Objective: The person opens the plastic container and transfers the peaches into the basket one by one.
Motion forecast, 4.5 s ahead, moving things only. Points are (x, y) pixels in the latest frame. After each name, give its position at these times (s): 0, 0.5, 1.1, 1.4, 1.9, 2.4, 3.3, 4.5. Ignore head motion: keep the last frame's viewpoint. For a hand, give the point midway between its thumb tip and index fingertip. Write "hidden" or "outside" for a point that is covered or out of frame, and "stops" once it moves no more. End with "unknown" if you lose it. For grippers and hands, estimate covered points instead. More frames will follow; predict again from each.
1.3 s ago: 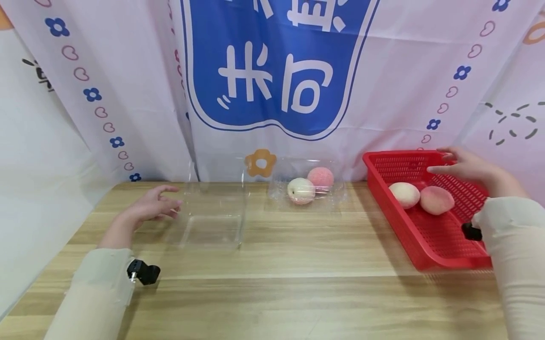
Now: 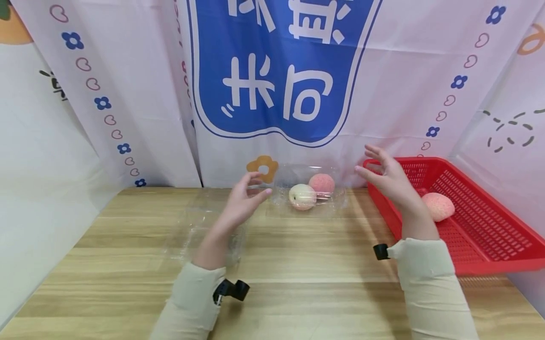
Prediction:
clear plastic clamshell container: (308, 193) (308, 193) (308, 192) (308, 191) (309, 187) (307, 185) (312, 218) (308, 230)
pale yellow peach: (302, 197) (302, 197) (302, 197) (302, 197) (302, 191) (300, 190) (304, 226) (300, 235)
pink peach: (322, 186) (322, 186) (322, 186) (322, 186) (324, 182) (324, 179) (327, 210) (324, 221)
left hand: (259, 182) (275, 184) (274, 192) (273, 192) (272, 188) (265, 189) (265, 224) (263, 239)
right hand: (353, 156) (337, 177) (331, 189) (329, 190) (333, 185) (334, 185) (338, 222) (335, 232)

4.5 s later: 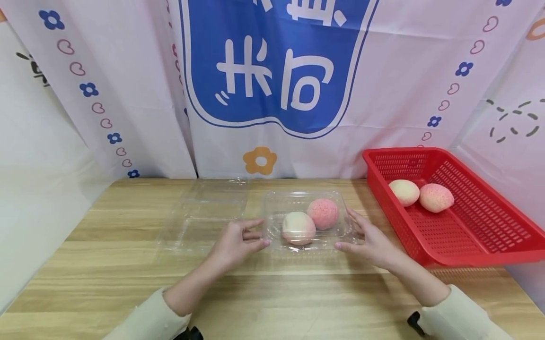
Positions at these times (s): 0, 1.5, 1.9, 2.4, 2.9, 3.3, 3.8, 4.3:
right hand: (334, 224) (268, 231) (272, 234) (267, 238) (267, 242) (269, 244) (265, 247) (271, 242)

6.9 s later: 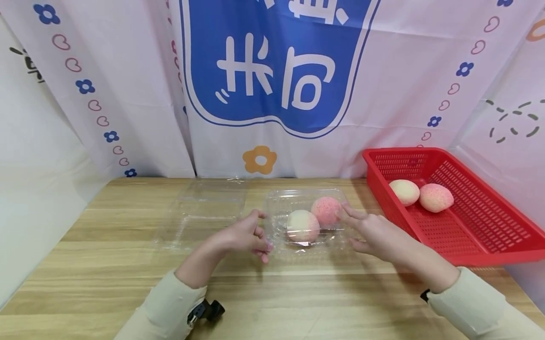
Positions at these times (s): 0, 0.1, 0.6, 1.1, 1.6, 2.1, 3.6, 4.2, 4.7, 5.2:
clear plastic clamshell container: (310, 221) (309, 222) (309, 221) (309, 220) (309, 217) (311, 213) (311, 201) stops
right hand: (334, 224) (335, 224) (337, 222) (341, 213) (339, 196) (340, 177) (331, 152) (328, 159) (335, 153) (312, 178)

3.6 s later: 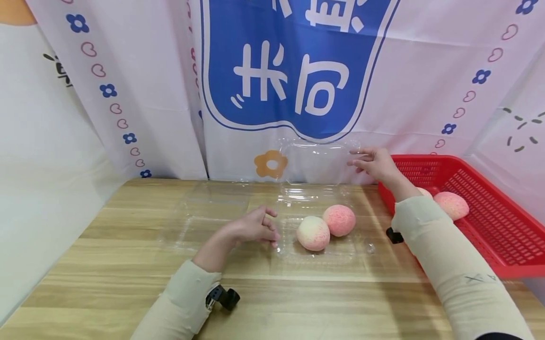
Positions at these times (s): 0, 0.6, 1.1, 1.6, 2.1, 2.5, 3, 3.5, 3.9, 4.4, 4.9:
right hand: (342, 158) (340, 164) (347, 159) (324, 183) (305, 209) (297, 223) (295, 234) (293, 236) (293, 238) (292, 235) (294, 230)

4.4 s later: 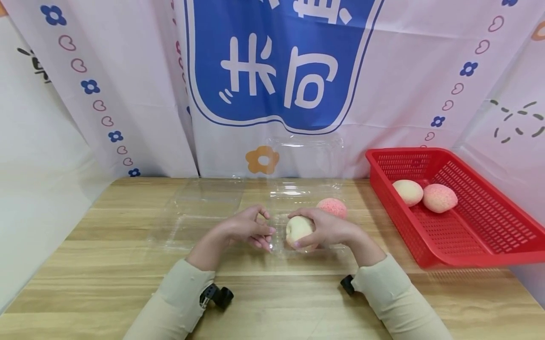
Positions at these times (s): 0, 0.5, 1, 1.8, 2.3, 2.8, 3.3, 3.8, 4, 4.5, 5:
pale yellow peach: (301, 233) (304, 229) (312, 219) (339, 196) (370, 182) (398, 174) (419, 176) (425, 191) (423, 194) (421, 201) (422, 206)
right hand: (284, 231) (286, 225) (294, 217) (321, 196) (351, 181) (382, 172) (402, 176) (409, 188) (407, 191) (404, 197) (407, 204)

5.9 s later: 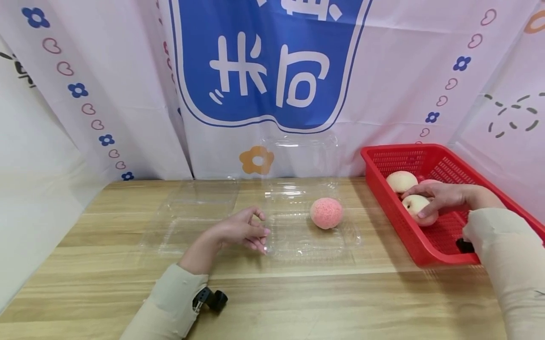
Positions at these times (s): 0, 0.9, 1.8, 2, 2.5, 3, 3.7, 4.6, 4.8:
pink peach: (326, 213) (326, 213) (326, 213) (326, 213) (326, 213) (326, 213) (325, 216) (317, 224) (316, 225)
right hand: (400, 207) (400, 199) (382, 156) (365, 156) (334, 176) (320, 197) (312, 210) (304, 224) (304, 225)

